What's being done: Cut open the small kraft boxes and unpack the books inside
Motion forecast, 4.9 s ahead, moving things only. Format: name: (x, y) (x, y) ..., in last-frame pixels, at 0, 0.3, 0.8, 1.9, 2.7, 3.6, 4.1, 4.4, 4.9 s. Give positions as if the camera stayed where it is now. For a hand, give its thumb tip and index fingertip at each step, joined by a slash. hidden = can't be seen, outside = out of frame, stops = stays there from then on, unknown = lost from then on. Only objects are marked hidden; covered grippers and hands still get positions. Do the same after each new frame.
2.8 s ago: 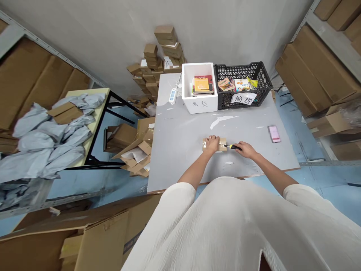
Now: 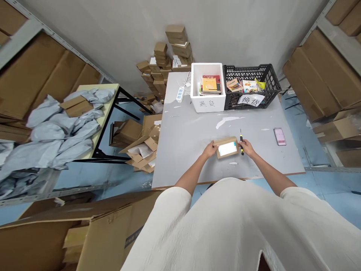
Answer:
small kraft box: (227, 148) (226, 144) (227, 148) (225, 141) stops
black and yellow utility knife: (242, 144) (241, 146) (242, 141) (228, 137) (226, 135) (246, 136) (246, 138) (246, 138) (246, 145)
left hand: (218, 146)/(214, 141) (221, 152)/(216, 142) (216, 145)/(213, 142) (218, 143)/(218, 136) (217, 144)/(221, 135) (216, 144)/(220, 135) (229, 145)/(230, 141) stops
right hand: (238, 140)/(240, 142) (237, 143)/(239, 144) (238, 139)/(240, 140) (229, 139)/(227, 138) (227, 138)/(227, 138) (248, 137)/(248, 138) (248, 139)/(247, 141) (247, 140)/(247, 142) (245, 146)/(246, 150)

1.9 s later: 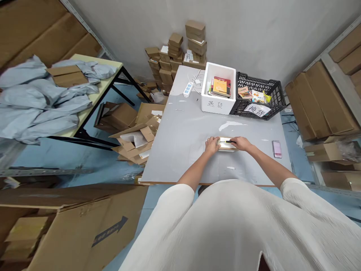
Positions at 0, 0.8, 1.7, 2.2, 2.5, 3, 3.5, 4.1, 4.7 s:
black and yellow utility knife: (231, 142) (229, 140) (248, 143) (247, 146) (247, 145) (246, 153) (247, 149) stops
left hand: (219, 146)/(220, 139) (219, 146)/(223, 138) (218, 146)/(223, 139) (230, 150)/(231, 145) (228, 150)/(230, 146) (227, 150)/(230, 145) (230, 145)/(231, 141) (230, 143)/(232, 139) (228, 144)/(233, 138)
right hand: (231, 143)/(229, 143) (229, 142)/(229, 143) (250, 145)/(249, 146) (249, 147)/(248, 149) (248, 148)/(247, 149) (246, 153)/(246, 157) (249, 150)/(246, 150) (246, 151)/(242, 146) (247, 150)/(244, 146)

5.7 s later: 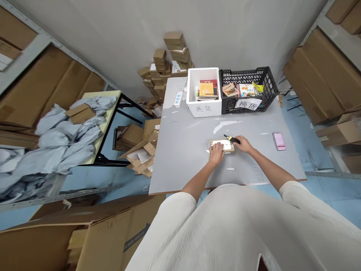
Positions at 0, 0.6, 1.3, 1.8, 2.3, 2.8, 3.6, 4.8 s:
black and yellow utility knife: (233, 139) (229, 143) (235, 145) (238, 146) (236, 147) (235, 148) (238, 152) (238, 152)
left hand: (224, 151)/(224, 144) (216, 148)/(216, 145) (220, 154)/(226, 144) (222, 154)/(225, 148) (220, 154)/(225, 148) (220, 155)/(226, 148) (221, 155)/(227, 148) (223, 146)/(226, 143)
right hand: (234, 143)/(232, 139) (228, 147)/(228, 145) unknown

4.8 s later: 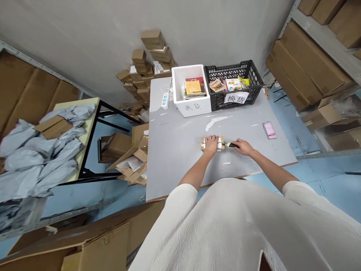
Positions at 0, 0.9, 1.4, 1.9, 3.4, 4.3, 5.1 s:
black and yellow utility knife: (232, 145) (235, 142) (242, 139) (242, 140) (240, 144) stops
left hand: (217, 142)/(219, 138) (217, 145)/(219, 138) (219, 152)/(217, 142) (218, 152)/(216, 142) (205, 151)/(206, 149) (204, 157)/(202, 148) (208, 157)/(206, 140)
right hand: (234, 147)/(230, 143) (238, 146)/(235, 141) (241, 144)/(243, 142) (240, 144)/(243, 141) (222, 139)/(219, 136) (219, 147)/(220, 139) (231, 145)/(231, 136)

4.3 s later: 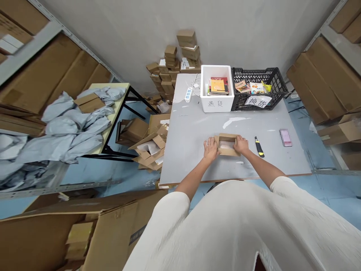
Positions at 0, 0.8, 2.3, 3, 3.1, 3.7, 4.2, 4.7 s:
small kraft box: (227, 145) (230, 145) (229, 146) (229, 143) (227, 142) (227, 141) (228, 142) (214, 133)
small orange book: (227, 145) (227, 145) hidden (248, 126) (255, 131) (247, 147) stops
translucent white wrapping sheet: (227, 145) (227, 145) hidden (247, 125) (254, 130) (247, 146) stops
left hand: (220, 152)/(219, 143) (223, 153)/(222, 137) (224, 155)/(222, 139) (225, 152)/(219, 138) (224, 151)/(218, 138) (224, 151)/(217, 138) (214, 142)/(209, 141) (203, 134)/(201, 133)
right hand: (234, 145)/(236, 138) (247, 145)/(247, 137) (224, 149)/(223, 150) (257, 123)/(255, 118) (261, 129)/(259, 124) (248, 143)/(246, 139) (241, 142)/(237, 139) (227, 135)/(225, 133)

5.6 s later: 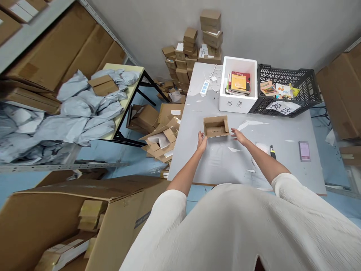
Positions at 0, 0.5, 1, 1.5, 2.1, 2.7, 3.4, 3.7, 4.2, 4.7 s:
small orange book: (262, 152) (262, 152) (262, 154) (262, 153) (257, 151) (253, 151) (255, 152) stops
translucent white wrapping sheet: (262, 151) (262, 151) (263, 154) (262, 153) (252, 152) (246, 152) (249, 150) stops
left hand: (206, 137)/(200, 130) (223, 150)/(218, 142) (254, 154)/(250, 146) (255, 155)/(251, 153) (242, 158)/(243, 158) (236, 158)/(236, 159) (235, 153)/(234, 147) (246, 160)/(250, 152) (247, 163)/(249, 158) (245, 167)/(248, 162)
right hand: (232, 131)/(230, 129) (254, 139)/(250, 137) (268, 152)/(265, 151) (261, 160)/(256, 154) (252, 157)/(256, 153) (248, 157)/(251, 153) (264, 157)/(262, 153) (258, 159)/(252, 154) (262, 160)/(260, 158) (261, 159)/(261, 158)

